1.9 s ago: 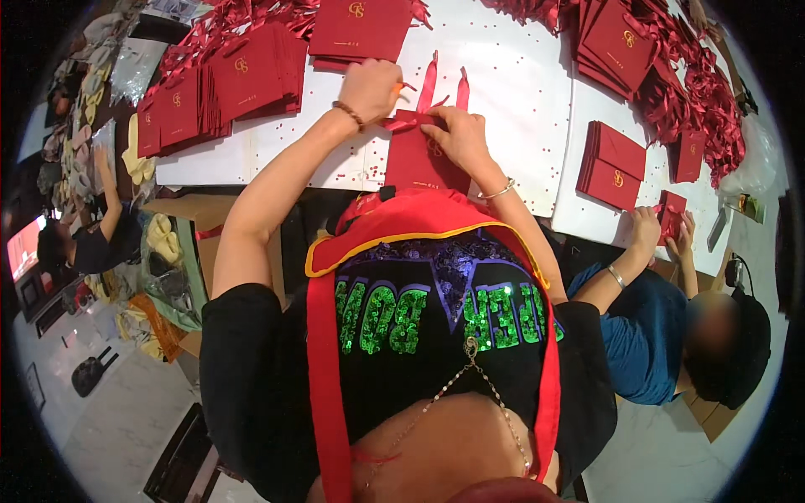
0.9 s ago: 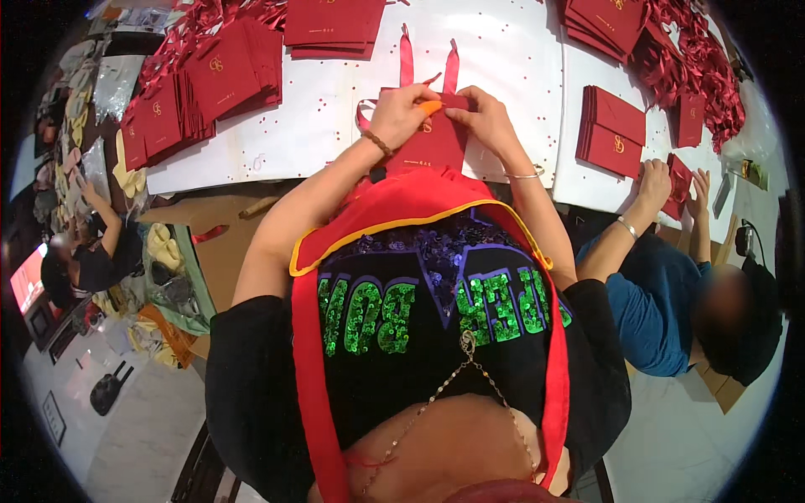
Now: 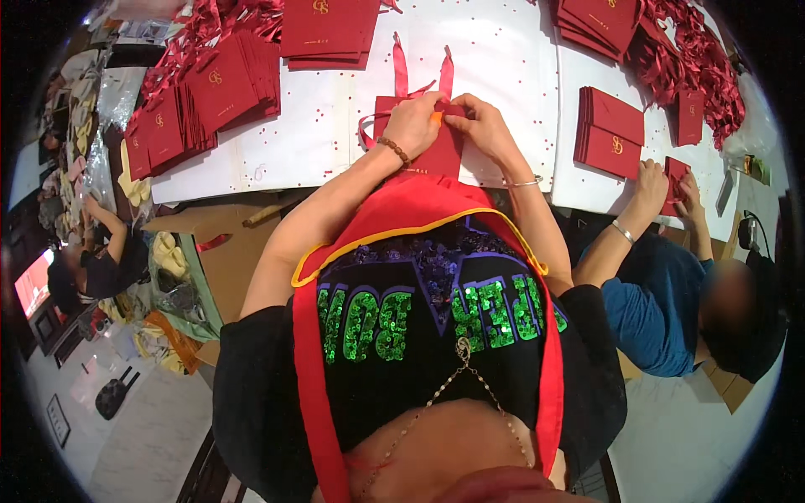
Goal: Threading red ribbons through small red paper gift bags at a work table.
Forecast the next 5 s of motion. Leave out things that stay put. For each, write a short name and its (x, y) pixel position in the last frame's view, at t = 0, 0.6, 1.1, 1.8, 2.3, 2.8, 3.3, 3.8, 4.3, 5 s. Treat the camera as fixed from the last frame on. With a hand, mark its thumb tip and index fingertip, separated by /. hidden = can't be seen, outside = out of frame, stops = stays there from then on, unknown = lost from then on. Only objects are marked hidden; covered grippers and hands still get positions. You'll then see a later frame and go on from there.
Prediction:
red paper gift bag with gold logo: (419, 140) (416, 139) (415, 143) (409, 142) (408, 141) (407, 141) (412, 122) (380, 61) (340, 19) hidden
red satin ribbon handle: (367, 124) (373, 125) (397, 136) (390, 150) (391, 145) (390, 138) (427, 81) (392, 18) hidden hidden
stack of red gift bags with ribbons: (327, 28) (327, 28) (327, 28) (327, 28) (327, 28) (327, 28) (327, 28) (327, 28) (340, 33) (400, 13)
left hand: (435, 112)/(439, 100) (437, 117)/(438, 100) (434, 100)/(426, 100) (443, 66)/(434, 75) (430, 75)/(425, 78) (433, 80)/(415, 79) (391, 61)/(388, 60) (354, 47)/(341, 31) (319, 17)/(301, 12) (379, 16)/outside
right hand: (449, 120)/(450, 110) (450, 122)/(447, 114) (446, 122)/(444, 111) (441, 125)/(442, 118) (440, 123)/(442, 115) (422, 133)/(446, 89) (439, 108)/(466, 75) (446, 48)/(464, 36) (351, 9)/(353, 10) (402, 75)/(406, 64)

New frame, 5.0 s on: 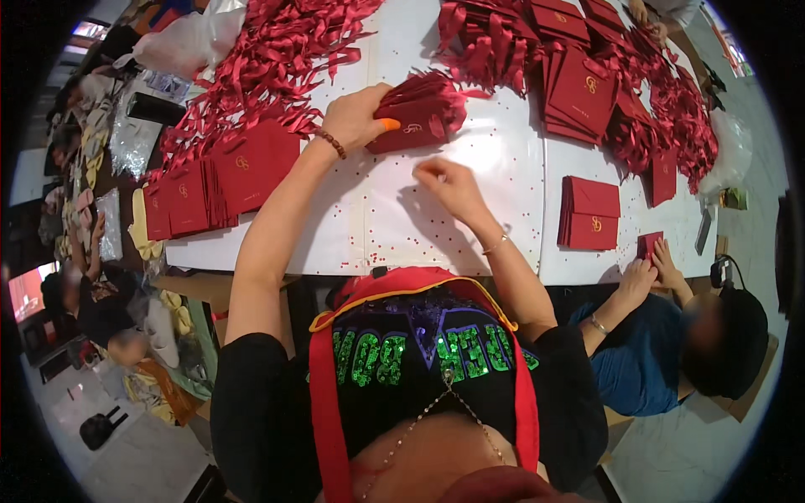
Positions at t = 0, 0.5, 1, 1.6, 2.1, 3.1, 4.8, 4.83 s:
stack of red gift bags with ribbons: (415, 121) (413, 129) (411, 139) (418, 145) (427, 147) (428, 152) (397, 78) (401, 76)
left hand: (397, 122)/(391, 97) (346, 96)/(353, 79) (350, 100)/(390, 100) (405, 147)/(421, 99) (410, 153)/(416, 93) (408, 151)/(413, 124) (378, 82)/(376, 68) (379, 81)/(377, 68)
right hand: (414, 181)/(417, 167) (430, 149)/(448, 101) (420, 169)/(465, 102) (418, 148)/(414, 131) (442, 158)/(444, 146) (433, 155)/(441, 141) (415, 109)/(460, 68) (412, 105)/(460, 60)

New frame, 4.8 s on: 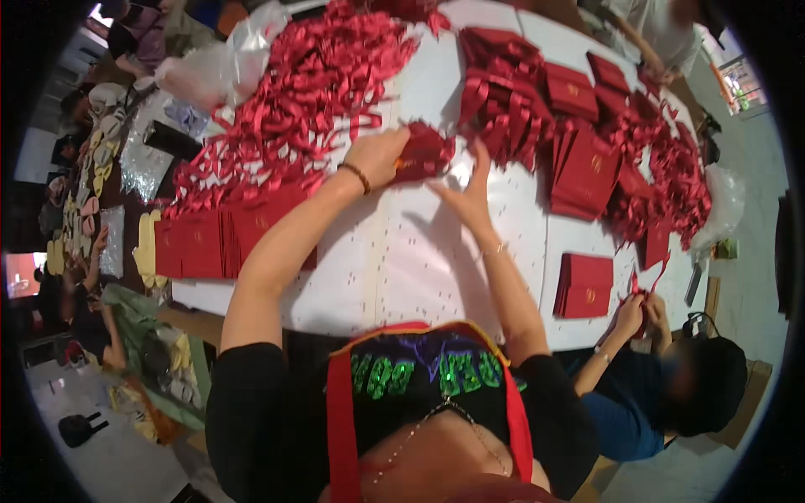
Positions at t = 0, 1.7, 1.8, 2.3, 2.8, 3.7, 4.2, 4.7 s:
stack of red gift bags with ribbons: (419, 153) (426, 178) (427, 196) (424, 201) (413, 187) (459, 202) (513, 221) (517, 185)
fanned stack of red gift bags with ribbons: hidden hidden outside outside outside outside (408, 100) (477, 238)
left hand: (398, 157)/(397, 143) (413, 187)/(411, 170) (416, 196)/(417, 172) (406, 199)/(407, 157) (402, 183)/(399, 166) (320, 70)/(291, 78) (382, 106)/(377, 90) (454, 240)/(441, 193)
right hand: (428, 183)/(474, 140) (450, 182)/(455, 165) (452, 194)/(454, 173) (447, 213)/(448, 188) (438, 198)/(436, 183) (473, 218)/(472, 203) (519, 243)/(507, 226) (518, 211)/(507, 191)

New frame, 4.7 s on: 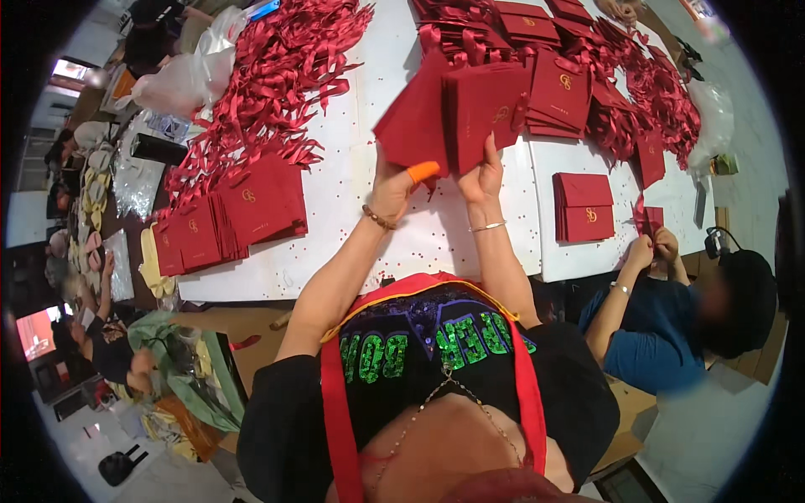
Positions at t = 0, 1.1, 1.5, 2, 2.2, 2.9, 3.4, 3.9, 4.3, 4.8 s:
stack of red gift bags with ribbons: (487, 111) (520, 122) (429, 168) (423, 170) (412, 179) (425, 198) (419, 213) (420, 227) (404, 215) (412, 220)
fanned stack of red gift bags with ribbons: (415, 119) (370, 150) (388, 152) (380, 161) (390, 177) (407, 203) (402, 228) (408, 250) (388, 232) (399, 231)
left hand: (428, 168)/(409, 128) (376, 153)/(370, 140) (394, 182)/(392, 157) (399, 186)/(393, 162) (387, 205)/(382, 167) (402, 217)/(395, 162) (399, 237)/(398, 180) (382, 185)/(388, 182) (356, 186)/(364, 185) (355, 191)/(358, 173)
right hand: (493, 135)/(478, 119) (524, 146)/(507, 129) (444, 185)/(441, 167) (429, 192)/(425, 179) (470, 199)/(470, 185) (451, 196)/(460, 136) (442, 237)/(449, 176) (434, 255)/(449, 186) (439, 177)/(427, 160) (436, 195)/(434, 167)

